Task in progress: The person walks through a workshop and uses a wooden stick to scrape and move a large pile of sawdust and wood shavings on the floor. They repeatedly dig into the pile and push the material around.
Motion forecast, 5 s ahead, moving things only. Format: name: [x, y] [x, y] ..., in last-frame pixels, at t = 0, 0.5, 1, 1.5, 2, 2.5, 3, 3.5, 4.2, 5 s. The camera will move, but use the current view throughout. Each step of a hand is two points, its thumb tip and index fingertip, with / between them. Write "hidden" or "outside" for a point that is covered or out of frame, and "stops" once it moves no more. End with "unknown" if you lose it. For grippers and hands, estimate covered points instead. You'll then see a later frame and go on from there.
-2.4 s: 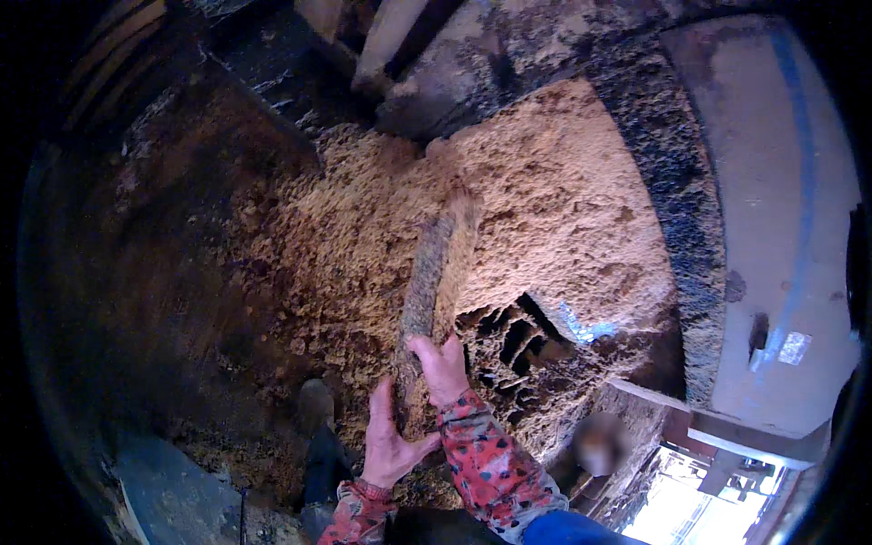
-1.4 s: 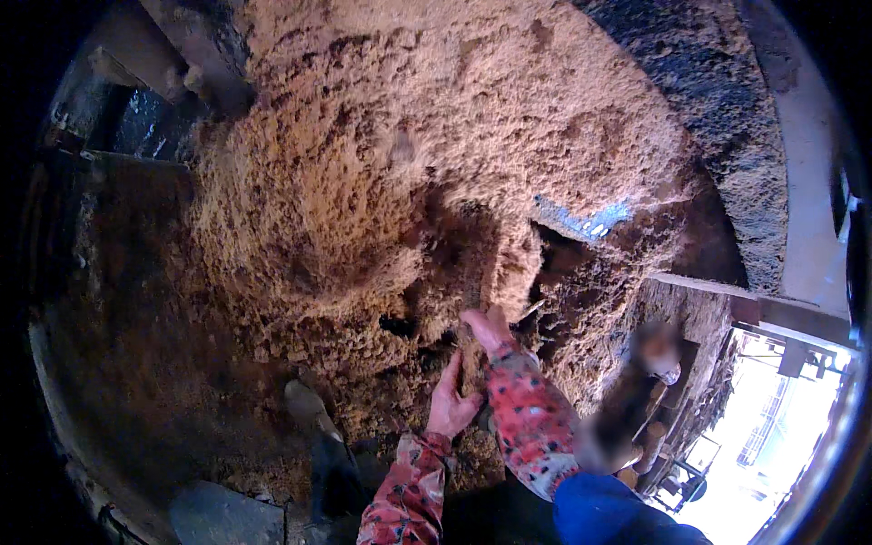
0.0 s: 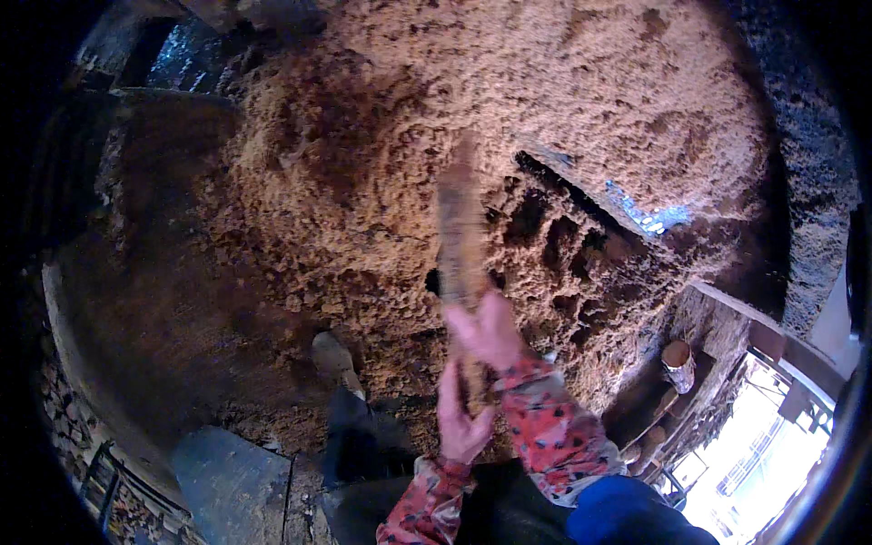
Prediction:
long wooden slat with bark: [463, 272] [375, 279] [405, 305] [312, 290] [473, 301] [380, 329] [435, 352] [574, 356] [461, 334] [513, 143]
flat orange-brown wooden slat: hidden hidden hidden hidden [482, 293] [523, 315] [558, 333] [585, 348] [471, 322] [412, 284]
pile of sawdust: [463, 150] [423, 155] [420, 160] [414, 175] [442, 184] [440, 179] [430, 196] [450, 190] [442, 160] [442, 160]
left hand: [489, 401]/[453, 363] [431, 381]/[392, 342] [444, 420]/[408, 384] [354, 365]/[326, 336] [474, 403]/[454, 361] [438, 407]/[403, 386] [481, 436]/[444, 416] [556, 430]/[546, 396] [488, 420]/[449, 394] [432, 365]/[436, 351]
right hand: [450, 308]/[453, 299] [362, 300]/[371, 286] [398, 339]/[405, 319] [309, 302]/[320, 280] [459, 318]/[471, 305] [373, 354]/[377, 334] [430, 377]/[431, 361] [563, 360]/[560, 360] [453, 364]/[458, 365] [484, 211]/[486, 200]

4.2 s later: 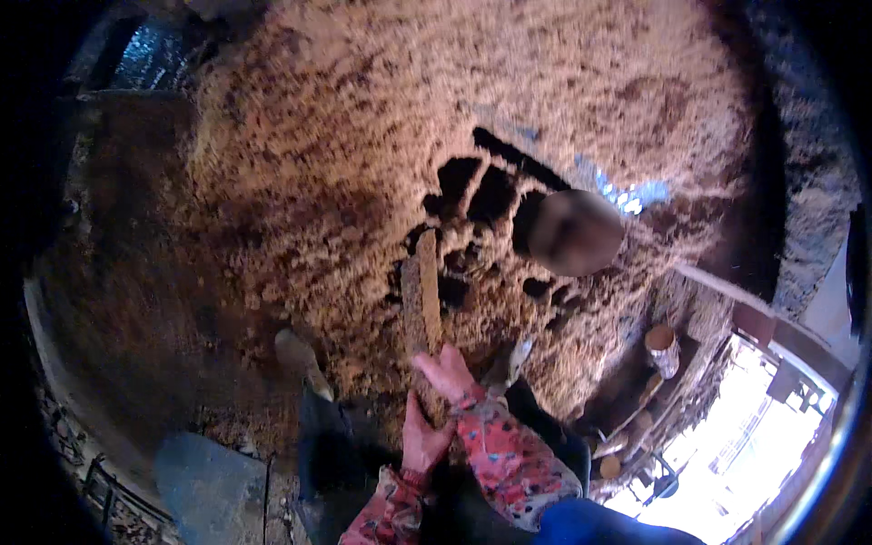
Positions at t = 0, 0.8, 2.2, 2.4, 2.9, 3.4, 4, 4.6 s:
long wooden slat with bark: [422, 327] [449, 106] [664, 173] [576, 66] [661, 192] [663, 213] [599, 204] hidden
flat orange-brown wooden slat: [432, 313] [358, 274] [406, 285] [410, 287] [428, 302] [412, 292] [418, 290] [425, 284]
pile of sawdust: [395, 143] [395, 143] [483, 94] [464, 101] [506, 88] [480, 87] [482, 90] [489, 78]
left hand: [456, 418]/[414, 390] [382, 361]/[388, 347] [413, 369]/[413, 364] [422, 370]/[422, 365] [418, 373]/[421, 367] [407, 371]/[408, 368] [418, 368]/[419, 362] [423, 359]/[424, 353]
right hand: [414, 358]/[421, 360] [416, 184]/[423, 174] [686, 149]/[661, 149] outside [653, 181]/[650, 179] [695, 172]/[680, 179] [584, 203]/[582, 206] [699, 101]/[699, 106]

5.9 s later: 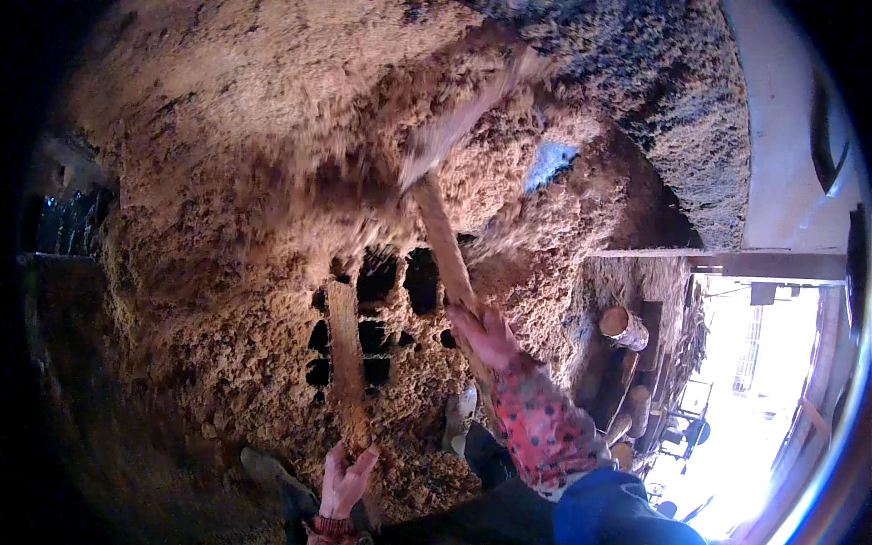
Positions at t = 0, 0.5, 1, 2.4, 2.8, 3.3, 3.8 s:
long wooden slat with bark: [462, 300] [499, 256] [447, 369] [413, 355] [432, 332] [411, 191] [356, 275]
flat orange-brown wooden slat: [349, 384] [332, 391] [316, 391] [302, 393] [304, 383] [286, 383] [274, 384]
pile of sawdust: [347, 170] [298, 193] [289, 186] [281, 215] [273, 191] [256, 182] [233, 187]
left hand: [349, 449]/[355, 444] [360, 457]/[356, 441] [347, 454]/[353, 450] [339, 449]/[346, 447] [338, 449]/[344, 443] [318, 451]/[323, 444] [306, 453]/[313, 453]
right hand: [454, 310]/[451, 307] [481, 270]/[485, 256] [437, 351]/[437, 360] [407, 356]/[403, 361] [423, 346]/[428, 340] [402, 170]/[417, 172] [337, 318]/[336, 301]

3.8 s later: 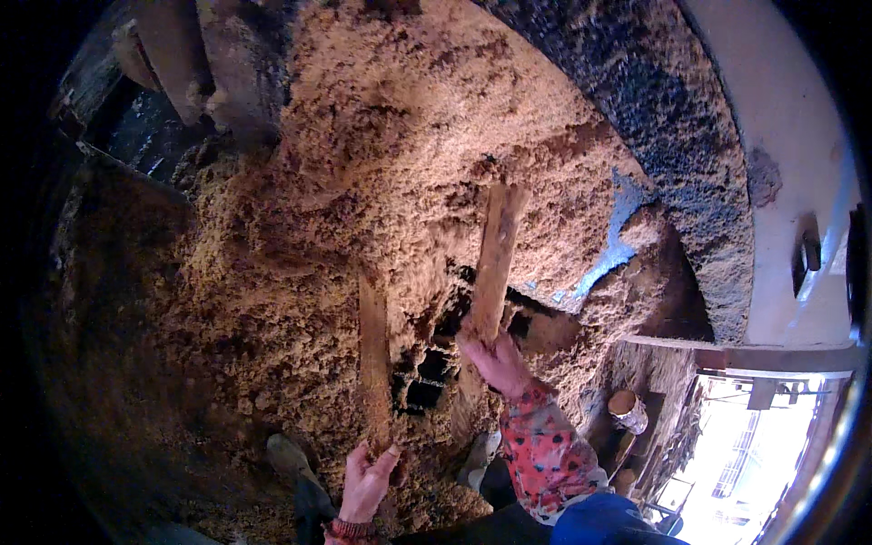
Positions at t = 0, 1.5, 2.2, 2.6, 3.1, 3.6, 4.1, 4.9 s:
long wooden slat with bark: [486, 307] [437, 70] [512, 297] [423, 335] [441, 43] [547, 273] [387, 117] [498, 344]
flat orange-brown wooden slat: [376, 379] [369, 375] [360, 375] [357, 386] stops
pile of sawdust: [416, 204] [384, 196] [395, 193] [390, 203] [384, 214] [414, 192] [402, 221] [411, 221]
left hand: [392, 445]/[394, 447] [385, 442]/[386, 439] [382, 449]/[366, 435] [378, 445]/[382, 443] [377, 443]/[383, 440] [378, 442]/[380, 445] [383, 441]/[379, 441] [383, 443]/[373, 437]
right hand: [462, 336]/[459, 323] [427, 99]/[446, 81] [527, 275]/[507, 286] [419, 371]/[430, 335] [424, 84]/[429, 85] [551, 236]/[543, 245] [381, 142]/[394, 136] [490, 319]/[489, 317]

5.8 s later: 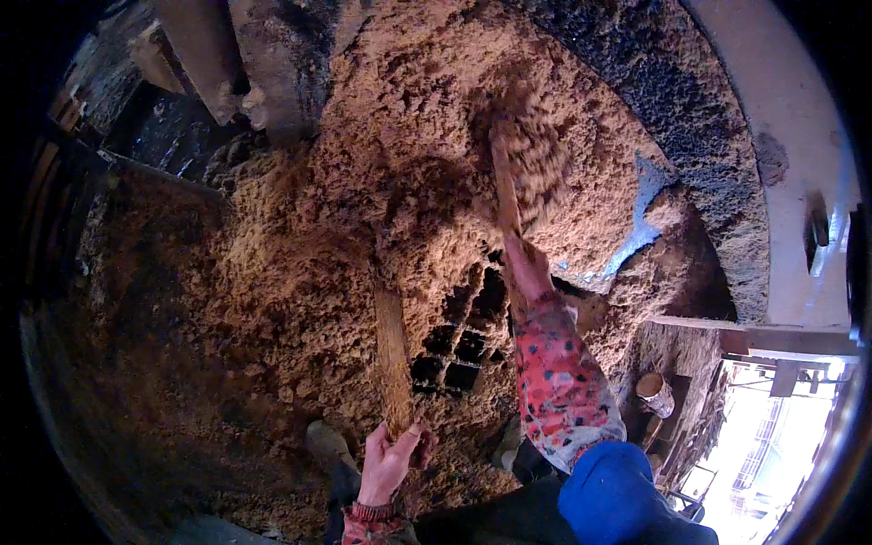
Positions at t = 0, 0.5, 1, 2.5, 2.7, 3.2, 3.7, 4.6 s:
long wooden slat with bark: [511, 232] [532, 324] [514, 145] [330, 337] [311, 329] [300, 307] [340, 339] [399, 370]
flat orange-brown wooden slat: [394, 375] [373, 379] [378, 368] hidden hidden hidden hidden hidden
pile of sawdust: [429, 204] [416, 203] [410, 212] [342, 256] [342, 256] [360, 226] [385, 237] [347, 266]
left hand: [414, 425]/[419, 425] [394, 433]/[403, 435] [410, 423]/[396, 413] [387, 477]/[338, 444] [359, 464]/[315, 434] [315, 408]/[288, 375] [369, 435]/[340, 404] [409, 504]/[392, 467]
right hand: [511, 239]/[502, 241] [532, 312]/[526, 317] [524, 138]/[522, 159] [310, 336]/[324, 332] [287, 317]/[303, 325] [267, 270]/[294, 234] [313, 299]/[331, 264] [389, 373]/[404, 340]

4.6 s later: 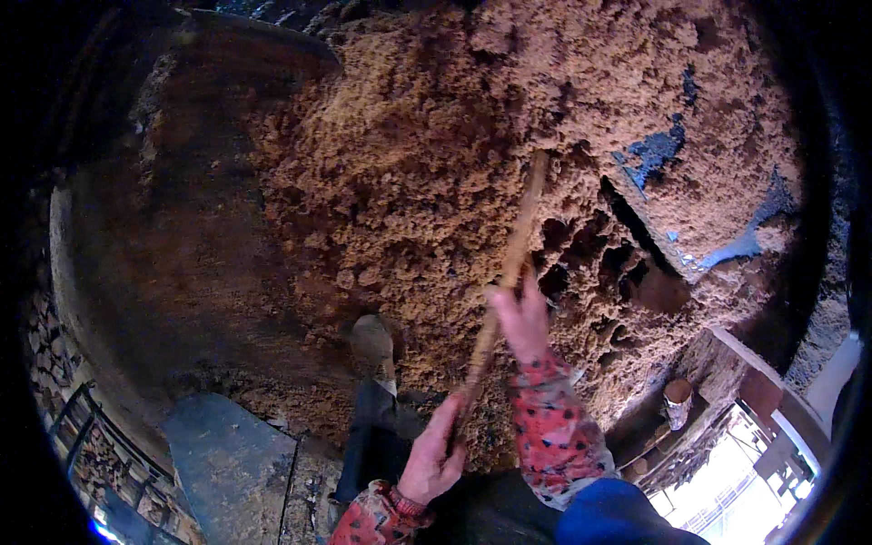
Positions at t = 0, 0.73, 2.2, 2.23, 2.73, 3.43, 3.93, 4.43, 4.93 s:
long wooden slat with bark: [505, 286] [381, 294] [351, 235] [354, 249] [502, 329] [522, 302] [427, 216] [496, 221] [550, 299]
pile of sawdust: [484, 150] [481, 155] [452, 147] [453, 151] [475, 165] [491, 152] [490, 146] [507, 152] [500, 149]
left hand: [460, 441]/[460, 395] [381, 389]/[365, 345] [335, 337]/[332, 299] [336, 345]/[334, 306] [415, 419]/[429, 379] [425, 405]/[411, 379] [436, 393]/[425, 368] [443, 390]/[434, 369] [438, 384]/[428, 359]
right hand: [493, 286]/[516, 254] [369, 242]/[395, 218] [346, 201]/[378, 173] [352, 209]/[382, 185] [505, 318]/[518, 309] [513, 278]/[519, 267] [409, 215]/[435, 184] [494, 222]/[507, 206] [549, 297]/[546, 288]

